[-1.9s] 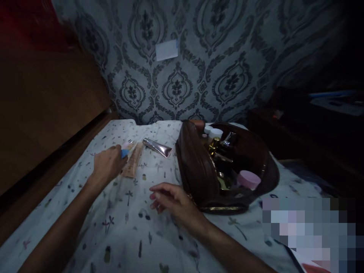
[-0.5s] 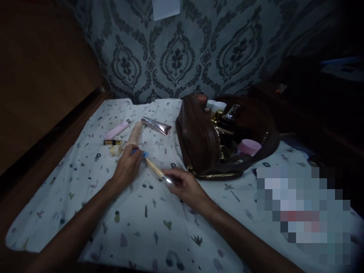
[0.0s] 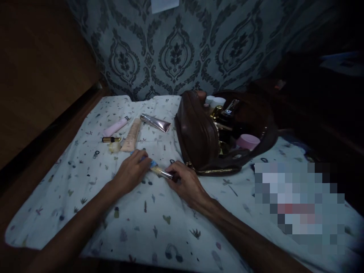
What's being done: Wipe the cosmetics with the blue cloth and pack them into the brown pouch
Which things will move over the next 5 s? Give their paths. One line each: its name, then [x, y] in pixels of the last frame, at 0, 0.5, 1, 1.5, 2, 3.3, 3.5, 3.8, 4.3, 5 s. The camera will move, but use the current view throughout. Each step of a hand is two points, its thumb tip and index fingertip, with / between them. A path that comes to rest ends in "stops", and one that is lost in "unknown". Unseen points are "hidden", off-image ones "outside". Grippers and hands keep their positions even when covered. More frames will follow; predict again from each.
blue cloth: [152, 163] [159, 170] [134, 167] [132, 154] [145, 164] [140, 171] [140, 171] [139, 173] [140, 173] [142, 176]
pale yellow tube with silver cap: [160, 172] [165, 173] [149, 169] [150, 165] [157, 166] [161, 174] [160, 173] [158, 172] [162, 177] [160, 176]
left hand: [149, 164]/[152, 165] [154, 168]/[162, 162] [136, 166]/[141, 166] [136, 155]/[138, 154] [142, 165]/[144, 164] [146, 160]/[144, 168] [146, 161]/[147, 166] [146, 161]/[148, 164] [145, 159]/[149, 160] [148, 162]/[153, 161]
right hand: [170, 177]/[166, 176] [166, 174]/[161, 172] [163, 174]/[158, 171] [167, 166]/[168, 169] [169, 163]/[172, 171] [162, 179]/[166, 181] [161, 175]/[162, 180] [161, 175]/[157, 169] [163, 169]/[160, 179] [159, 176]/[157, 178]

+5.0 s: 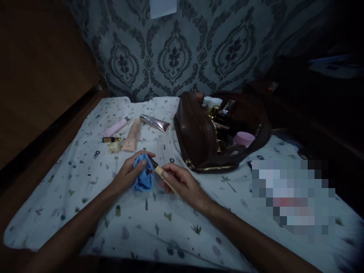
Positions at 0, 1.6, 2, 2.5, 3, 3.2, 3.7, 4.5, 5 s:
blue cloth: [143, 174] [192, 160] [205, 152] [208, 150] [205, 152] [207, 152] [209, 151] [157, 123] [157, 122]
pale yellow tube with silver cap: [161, 173] [300, 127] [233, 115] [213, 124] [216, 124] [219, 123] [220, 132] stops
metallic pink-silver tube: [155, 124] [155, 124] [155, 124] [155, 124] [155, 124] [155, 124] [155, 124] [161, 126] [162, 106]
left hand: [149, 159]/[154, 159] [186, 153]/[202, 145] [186, 147]/[222, 133] [184, 147]/[228, 129] [180, 148]/[224, 131] [182, 147]/[224, 131] [182, 149]/[226, 130] [153, 121]/[160, 118] [157, 120]/[157, 115]
right hand: [161, 172]/[158, 175] [297, 112]/[272, 113] [232, 106]/[227, 103] [217, 127]/[209, 126] [222, 123]/[213, 127] [226, 124]/[220, 129] [248, 135]/[257, 149] [187, 175]/[185, 187] [168, 158]/[166, 143]

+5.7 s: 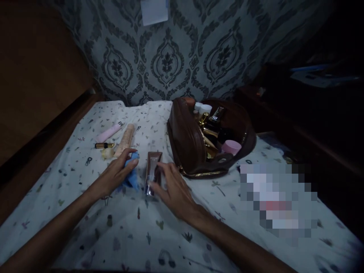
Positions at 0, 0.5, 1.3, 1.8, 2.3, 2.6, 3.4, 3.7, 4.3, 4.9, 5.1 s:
blue cloth: [131, 173] [142, 172] [151, 167] [141, 161] [150, 168] [142, 164] [139, 170] [155, 171] [152, 166] [123, 168] [127, 168]
metallic pink-silver tube: [152, 173] [152, 160] [155, 163] [155, 162] [155, 162] [153, 162] [152, 168] [150, 167] [153, 172] [146, 173] [146, 171]
left hand: [137, 158]/[137, 152] [143, 166]/[148, 163] [149, 166]/[158, 161] [142, 152]/[144, 153] [147, 165]/[156, 159] [140, 155]/[146, 150] [136, 165]/[142, 161] [149, 171]/[158, 165] [147, 165]/[153, 164] [127, 158]/[128, 162] [129, 158]/[133, 155]
right hand: [150, 182]/[154, 165] [158, 184]/[151, 173] [163, 180]/[159, 169] [165, 177]/[160, 165] [164, 178]/[157, 168] [163, 177]/[158, 165] [159, 178]/[157, 169] [160, 177]/[161, 166] [161, 180]/[156, 173] [159, 183]/[150, 182] [157, 182]/[154, 176]

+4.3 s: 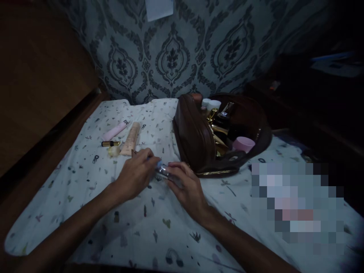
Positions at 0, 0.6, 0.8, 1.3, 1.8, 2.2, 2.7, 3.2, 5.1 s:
blue cloth: [159, 164] [129, 166] [133, 166] [137, 172] [136, 173] [165, 177] [141, 155] [149, 175] [131, 186]
metallic pink-silver tube: [160, 170] [152, 171] [152, 169] [153, 168] [152, 169] [145, 163] [157, 164] [158, 155] [171, 215]
left hand: [154, 163]/[160, 162] [133, 155]/[134, 159] [135, 155]/[139, 153] [136, 160]/[139, 157] [134, 167]/[141, 158] [156, 182]/[166, 167] [141, 163]/[146, 147] [153, 171]/[149, 172] [148, 168]/[146, 177]
right hand: [168, 178]/[162, 171] [166, 181]/[157, 180] [164, 181]/[161, 174] [164, 176]/[164, 171] [164, 179]/[160, 169] [163, 178]/[165, 170] [172, 166]/[169, 171] [169, 175]/[162, 163] [170, 199]/[160, 210]

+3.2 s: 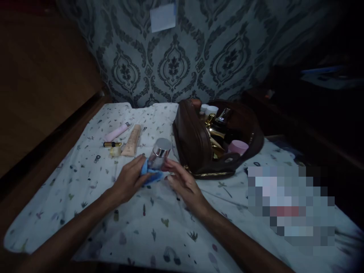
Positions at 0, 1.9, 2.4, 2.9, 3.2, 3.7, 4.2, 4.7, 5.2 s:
blue cloth: [150, 174] [133, 182] [135, 165] [161, 179] [165, 175] [174, 172] [207, 127] [200, 122] [191, 129]
metallic pink-silver tube: [159, 155] [169, 210] [166, 187] [170, 167] [181, 168] [209, 177] [251, 149] [267, 127] [232, 125]
left hand: [154, 170]/[150, 171] [150, 167]/[147, 175] [152, 153]/[158, 154] [169, 165]/[168, 166] [176, 180]/[178, 163] [175, 175]/[188, 155] [220, 129]/[227, 114] [207, 122]/[212, 117] [194, 131]/[204, 124]
right hand: [169, 173]/[163, 163] [170, 194]/[160, 206] [173, 192]/[162, 179] [180, 170]/[179, 161] [188, 176]/[186, 157] [243, 193]/[256, 177] [283, 183]/[289, 154] [298, 150]/[298, 135] [244, 142]/[239, 137]

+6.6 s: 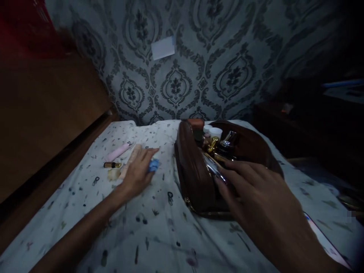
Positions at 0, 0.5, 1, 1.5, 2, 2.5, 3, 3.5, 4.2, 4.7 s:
blue cloth: [153, 165] [109, 166] [118, 175] [137, 199] [139, 202] [134, 201] [134, 205] [133, 207] [135, 205] [131, 208]
metallic pink-silver tube: [214, 168] [219, 175] stops
small amber bottle with gold cap: [113, 165] [113, 164] [124, 165] [151, 199] [159, 205] [148, 204] [142, 206] [140, 208] [142, 208] [142, 212]
left hand: [151, 167]/[159, 149] [107, 169]/[115, 163] [126, 172]/[129, 162] [140, 189]/[151, 179] [147, 193]/[148, 196] [141, 189]/[146, 192] [144, 199]/[143, 195] [142, 196]/[143, 192] [142, 198]/[146, 194] [139, 195]/[147, 189]
right hand: [220, 177]/[214, 172] [158, 215]/[149, 220] [140, 194]/[140, 178] [145, 209]/[147, 204] [155, 210]/[157, 197] [146, 208]/[149, 205] [145, 212]/[146, 211] [142, 214]/[144, 215] [144, 213]/[148, 211] [149, 209]/[143, 217]

